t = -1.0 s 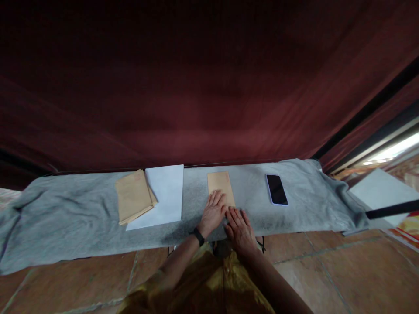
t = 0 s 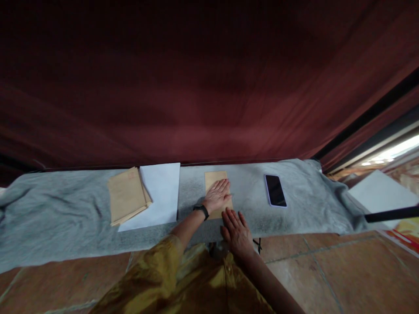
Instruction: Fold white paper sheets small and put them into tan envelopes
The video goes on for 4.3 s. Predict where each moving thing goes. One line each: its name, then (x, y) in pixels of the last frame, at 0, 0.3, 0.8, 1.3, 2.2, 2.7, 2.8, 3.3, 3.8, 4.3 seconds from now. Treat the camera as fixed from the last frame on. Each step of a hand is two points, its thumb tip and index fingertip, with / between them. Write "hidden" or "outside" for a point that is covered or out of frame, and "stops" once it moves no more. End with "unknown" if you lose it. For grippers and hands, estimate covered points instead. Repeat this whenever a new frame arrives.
left hand: (231, 196)/(230, 184) (231, 203)/(231, 192) (230, 222)/(229, 204) (220, 244)/(221, 219) (218, 246)/(217, 220) (215, 245)/(214, 220) (215, 246)/(214, 220) (214, 247)/(214, 221) (211, 230)/(216, 219) (212, 220)/(220, 217)
right hand: (224, 228)/(222, 214) (224, 228)/(222, 215) (227, 229)/(223, 216) (231, 229)/(229, 214) (226, 233)/(227, 216) (220, 231)/(219, 215) (218, 234)/(217, 218) (225, 237)/(225, 219) (231, 231)/(225, 219) (227, 220)/(224, 211)

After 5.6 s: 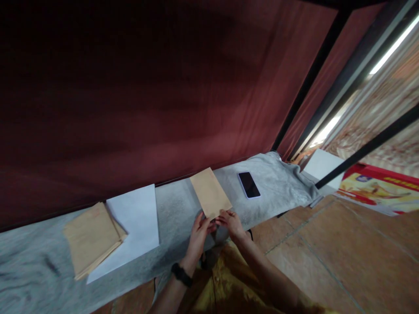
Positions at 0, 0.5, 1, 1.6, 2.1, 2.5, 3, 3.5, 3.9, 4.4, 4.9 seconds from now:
tan envelope: (210, 193) (226, 188) (228, 186) (228, 190) stops
white paper sheet: (131, 229) (131, 229) (131, 229) (131, 229) (131, 229) (131, 229) (131, 229) (131, 229) (131, 229) (129, 226) (151, 224)
left hand: (212, 218)/(208, 212) (229, 205)/(225, 204) (233, 205)/(229, 204) (231, 201)/(231, 195) (232, 182)/(231, 175) (234, 189)/(235, 182) (236, 230)/(232, 212) (164, 237)/(160, 224) (161, 248)/(152, 238) (149, 246)/(153, 242) (181, 230)/(185, 227)

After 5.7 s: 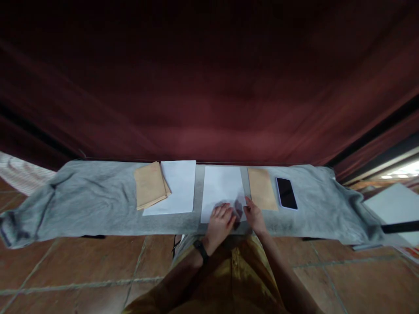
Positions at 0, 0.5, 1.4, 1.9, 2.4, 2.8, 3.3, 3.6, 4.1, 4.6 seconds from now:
left hand: (234, 217)/(234, 210) (220, 210)/(220, 198) (229, 196)/(226, 185) (218, 187)/(215, 178) (219, 186)/(215, 177) (224, 176)/(222, 168) (214, 176)/(210, 168) (214, 176)/(212, 168) (217, 176)/(212, 168) (219, 176)/(212, 168)
right hand: (245, 206)/(243, 198) (238, 207)/(238, 196) (232, 206)/(236, 195) (224, 188)/(226, 180) (230, 178)/(235, 170) (230, 178)/(234, 170) (230, 178)/(234, 170) (220, 177)/(220, 170) (228, 175)/(234, 168) (224, 192)/(227, 182)

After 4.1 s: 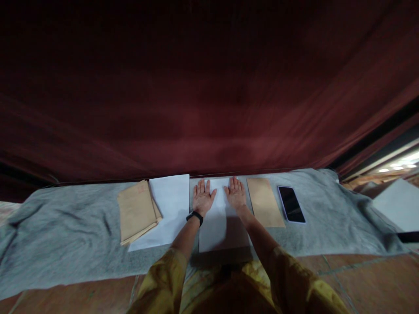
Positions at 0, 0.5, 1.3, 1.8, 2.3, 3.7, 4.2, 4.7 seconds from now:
left hand: (215, 191)/(208, 181) (216, 191)/(208, 181) (230, 232)/(222, 215) (220, 233)/(211, 216) (225, 241)/(224, 223) (228, 237)/(223, 220) unknown
right hand: (226, 188)/(232, 179) (224, 209)/(226, 197) (229, 215)/(232, 202) (238, 236)/(240, 219) (235, 250)/(234, 230) (254, 226)/(253, 213) (256, 226)/(256, 212) (236, 227)/(234, 213)

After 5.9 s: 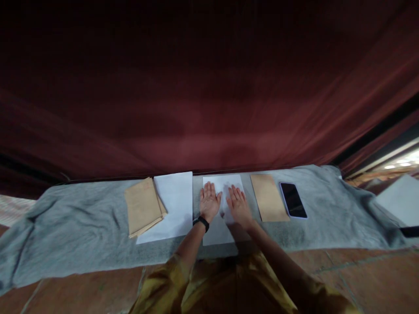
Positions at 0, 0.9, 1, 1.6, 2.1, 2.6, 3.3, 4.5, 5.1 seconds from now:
left hand: (219, 194)/(212, 185) (218, 194)/(212, 184) (218, 194)/(212, 184) (226, 188)/(221, 179) (218, 188)/(216, 179) (220, 188)/(215, 179) (218, 188)/(214, 180) (216, 243)/(215, 227) (206, 244)/(217, 231)
right hand: (228, 200)/(229, 190) (227, 196)/(228, 186) (228, 198)/(229, 188) (231, 198)/(233, 187) (223, 187)/(223, 179) (231, 184)/(236, 175) (229, 212)/(235, 199) (246, 235)/(246, 219) (249, 241)/(247, 223)

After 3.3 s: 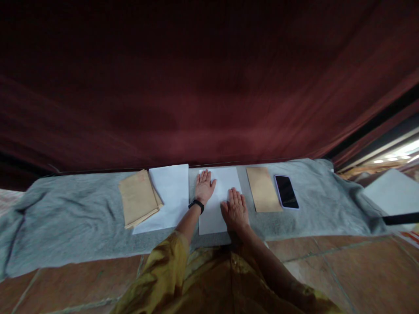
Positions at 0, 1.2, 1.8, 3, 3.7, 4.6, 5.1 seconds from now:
left hand: (214, 180)/(210, 172) (212, 233)/(210, 218) (202, 233)/(213, 221) (202, 208)/(199, 199) (201, 208)/(202, 195) (215, 196)/(209, 186) (212, 198)/(207, 187)
right hand: (225, 204)/(231, 191) (241, 225)/(241, 210) (243, 230)/(242, 214) (241, 203)/(240, 200) (240, 203)/(239, 191) (227, 194)/(231, 183) (218, 196)/(218, 186)

